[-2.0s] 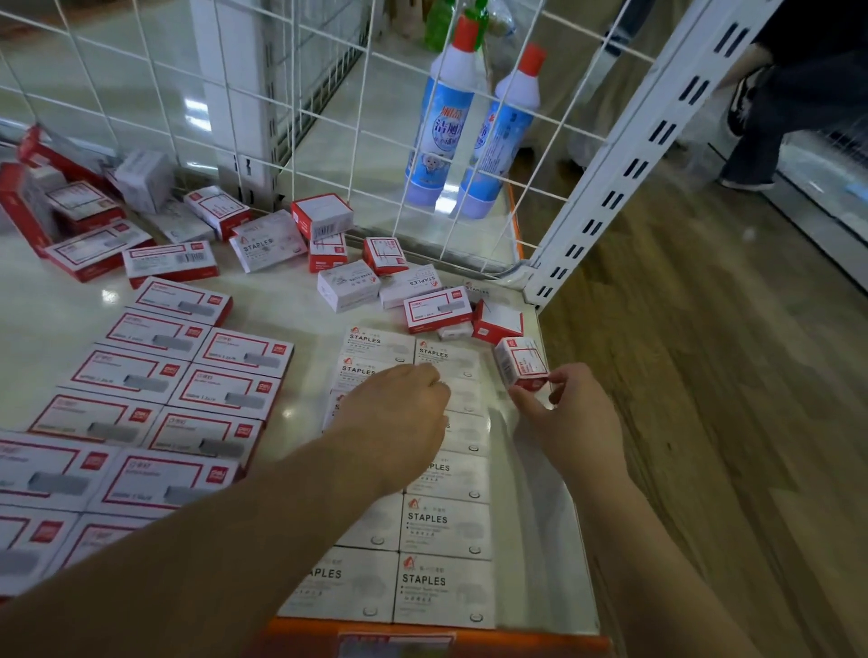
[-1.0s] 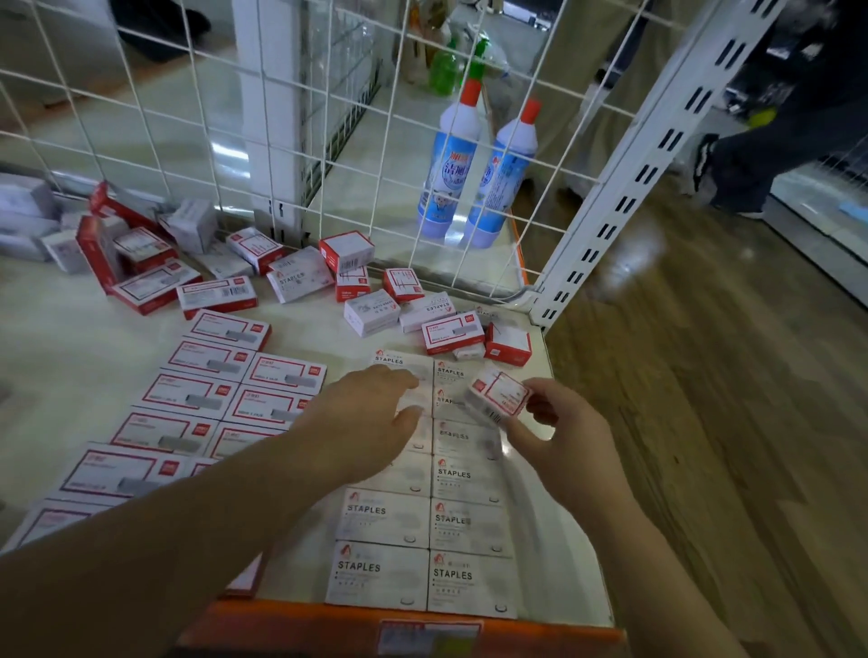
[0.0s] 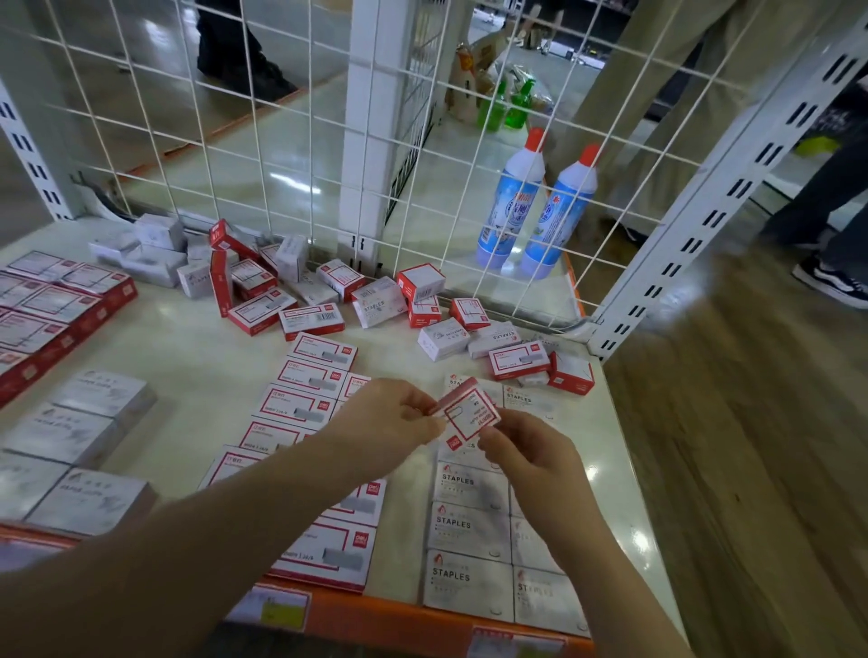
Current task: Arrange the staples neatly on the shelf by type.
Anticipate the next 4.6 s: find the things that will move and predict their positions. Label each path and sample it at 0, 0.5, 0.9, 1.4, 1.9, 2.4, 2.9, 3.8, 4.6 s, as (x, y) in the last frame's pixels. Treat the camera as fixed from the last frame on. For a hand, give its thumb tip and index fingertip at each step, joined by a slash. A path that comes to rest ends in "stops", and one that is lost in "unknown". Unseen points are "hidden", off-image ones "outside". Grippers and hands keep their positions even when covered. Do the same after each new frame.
small red and white box: (465, 412) (459, 441) (439, 418) (445, 421) (442, 424) (362, 374) (205, 335) outside outside
left hand: (447, 415)/(449, 413) (448, 431)/(450, 403) (410, 390)/(411, 416) (418, 420)/(425, 408) (414, 426)/(420, 408) (234, 364)/(238, 345) (22, 352)/(50, 341) outside outside
right hand: (479, 429)/(468, 413) (469, 437)/(456, 417) (442, 459)/(452, 420) (454, 452)/(457, 393) (451, 457)/(454, 403) (360, 394)/(371, 359) (198, 352)/(214, 311) outside outside

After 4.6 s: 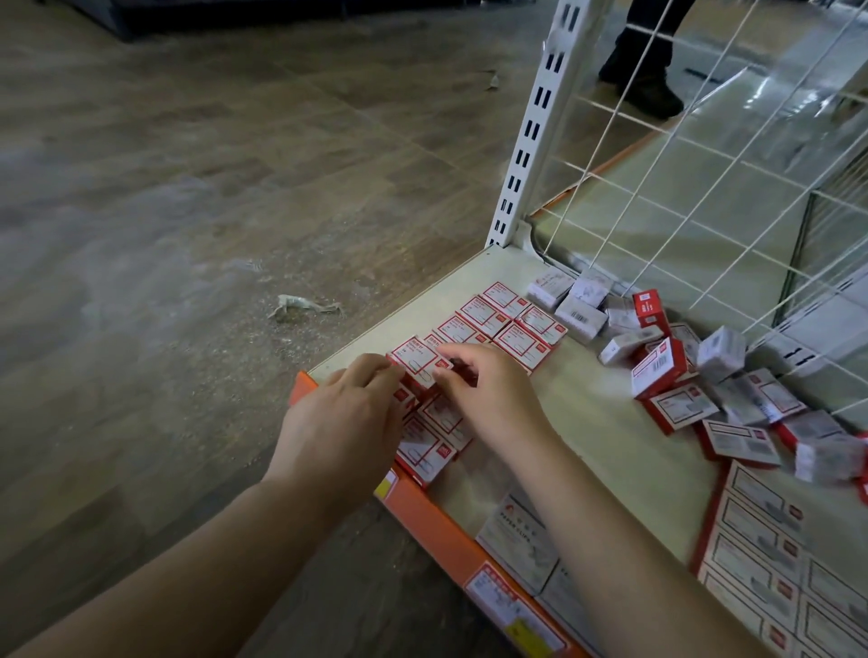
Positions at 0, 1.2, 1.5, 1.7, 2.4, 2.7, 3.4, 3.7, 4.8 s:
red and white staples box: (658, 368) (658, 368) (658, 368) (658, 368) (658, 368) (658, 368) (659, 369) (656, 368) (686, 401)
left hand: (405, 383)/(412, 343) (403, 392)/(422, 361) (407, 384)/(425, 350) (410, 383)/(419, 345) (585, 465)/(591, 424) (633, 483)/(616, 460) (633, 450)/(608, 447) (624, 457)/(610, 444) (661, 480)/(658, 456)
right hand: (432, 361)/(433, 334) (422, 366)/(420, 337) (423, 367)/(421, 336) (441, 357)/(439, 330) (659, 458)/(638, 435) (737, 480)/(717, 440) (676, 378)/(677, 326) (679, 370)/(674, 339) (752, 413)/(734, 391)

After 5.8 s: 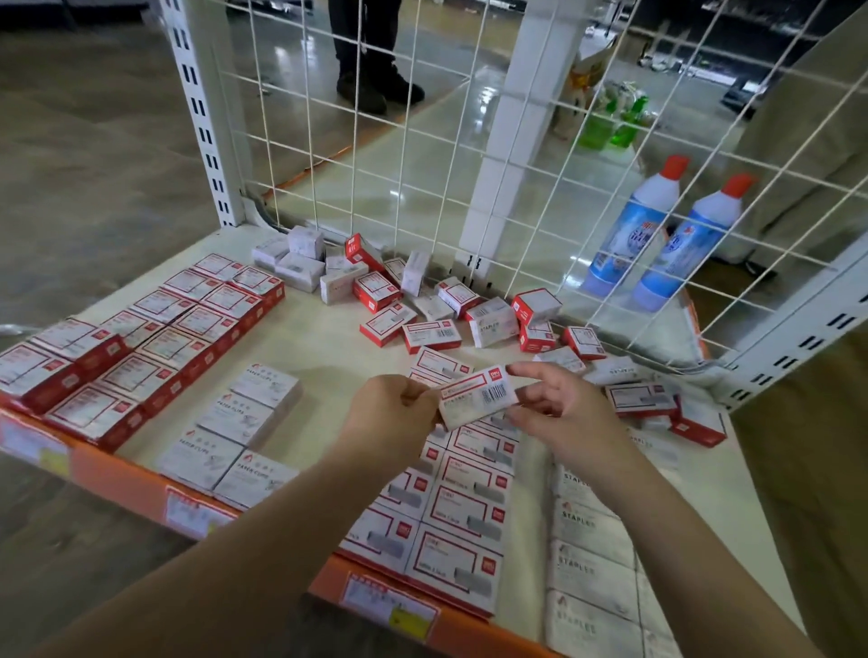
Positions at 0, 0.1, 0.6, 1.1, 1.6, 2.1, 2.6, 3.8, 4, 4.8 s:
red and white staples box: (477, 396) (475, 398) (484, 399) (477, 410) (482, 410) (499, 402) (506, 380) (498, 387) stops
left hand: (433, 383)/(441, 393) (432, 384)/(440, 403) (419, 390)/(437, 362) (445, 396)/(447, 387) (454, 411)/(455, 379) (455, 403)/(453, 369) (468, 402)/(476, 358) (487, 393)/(488, 369) (501, 397)/(498, 372) (517, 405)/(515, 385)
right hand: (498, 412)/(498, 366) (494, 426)/(490, 367) (505, 396)/(497, 389) (496, 405)/(489, 398) (498, 432)/(499, 384) (510, 423)/(508, 392) (516, 391)/(515, 369) (503, 393)/(504, 371) (544, 383)/(544, 365) (540, 374)/(558, 376)

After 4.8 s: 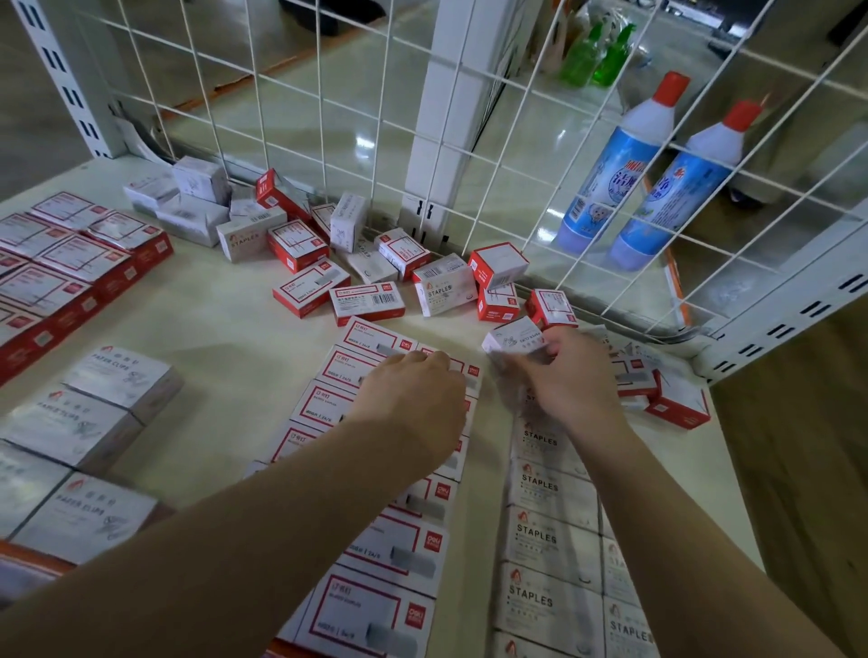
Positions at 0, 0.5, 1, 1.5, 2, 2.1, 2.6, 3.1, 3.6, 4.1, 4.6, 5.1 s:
white paper clips box: (514, 341) (518, 369) (477, 428) (450, 417) (462, 404) (464, 408) (451, 424) (380, 408) (224, 408) (207, 418) (170, 439) (167, 449)
left hand: (467, 389)/(467, 363) (434, 378)/(438, 336) (457, 380)/(453, 350) (423, 372)/(434, 399) (424, 396)/(424, 377) (425, 410)/(429, 378) (417, 419)/(428, 377) (291, 384)/(315, 345) (103, 396)/(143, 354) (105, 439)/(142, 370) (98, 469)/(154, 385) (101, 469)/(161, 407)
right hand: (498, 349)/(520, 350) (512, 400)/(528, 342) (480, 466)/(474, 366) (454, 469)/(480, 368) (466, 448)/(477, 366) (466, 450)/(475, 370) (456, 468)/(473, 396) (378, 447)/(401, 379) (213, 429)/(238, 365) (194, 425)/(216, 362) (159, 426)/(164, 385) (144, 445)/(149, 400)

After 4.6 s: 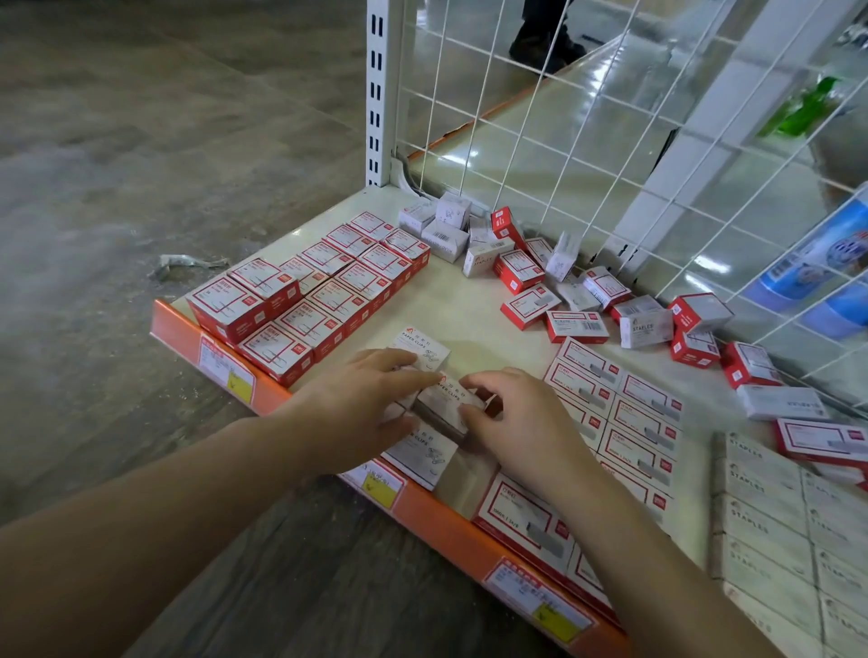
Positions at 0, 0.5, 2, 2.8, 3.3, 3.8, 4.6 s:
white paper clips box: (448, 404) (444, 410) (418, 407) stops
white staples box: (644, 323) (644, 323) (648, 322) (639, 321) (682, 373) (693, 430) (713, 442)
left hand: (421, 413)/(454, 362) (424, 413)/(455, 379) (617, 380)/(618, 356) (620, 355)/(614, 348) (628, 357)/(624, 344) (664, 394)/(652, 409) (658, 422)/(663, 410)
right hand: (456, 392)/(450, 364) (447, 403)/(442, 372) (659, 345)/(661, 300) (633, 339)/(639, 299) (676, 386)/(684, 339) (680, 443)/(686, 385) (733, 474)/(738, 423)

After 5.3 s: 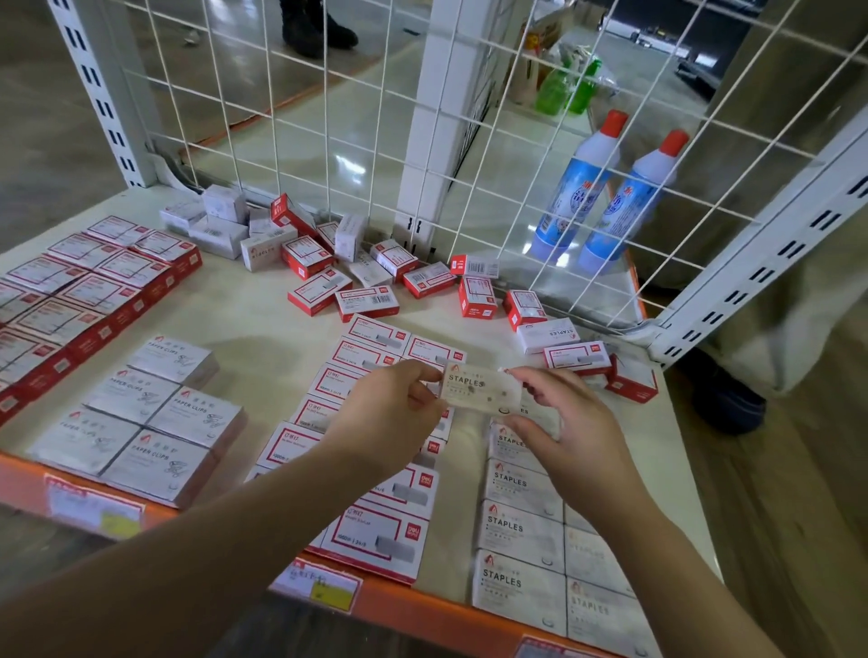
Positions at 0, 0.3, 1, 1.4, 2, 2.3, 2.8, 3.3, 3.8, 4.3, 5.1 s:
white staples box: (481, 389) (537, 392) (564, 376) (554, 360) (536, 357) stops
red and white staples box: (576, 358) (576, 358) (576, 358) (576, 358) (576, 358) (576, 358) (576, 358) (576, 344) (592, 348) (554, 373) (481, 390)
left hand: (442, 389)/(446, 369) (459, 391)/(463, 365) (520, 412)/(521, 394) (521, 404)/(522, 392) (514, 389)/(521, 360) (513, 391)/(518, 365) (521, 386)/(521, 359) (528, 378)/(532, 359) (528, 392)/(538, 366) (492, 392)/(494, 369) (431, 384)/(445, 387)
right hand: (504, 407)/(502, 363) (548, 411)/(545, 367) (575, 386)/(564, 373) (568, 370)/(562, 359) (551, 375)/(534, 353) (552, 374)/(539, 351) (576, 363)/(564, 346) (579, 353)/(582, 325) (603, 360)/(602, 335) (564, 392)/(568, 356) (499, 417)/(500, 366)

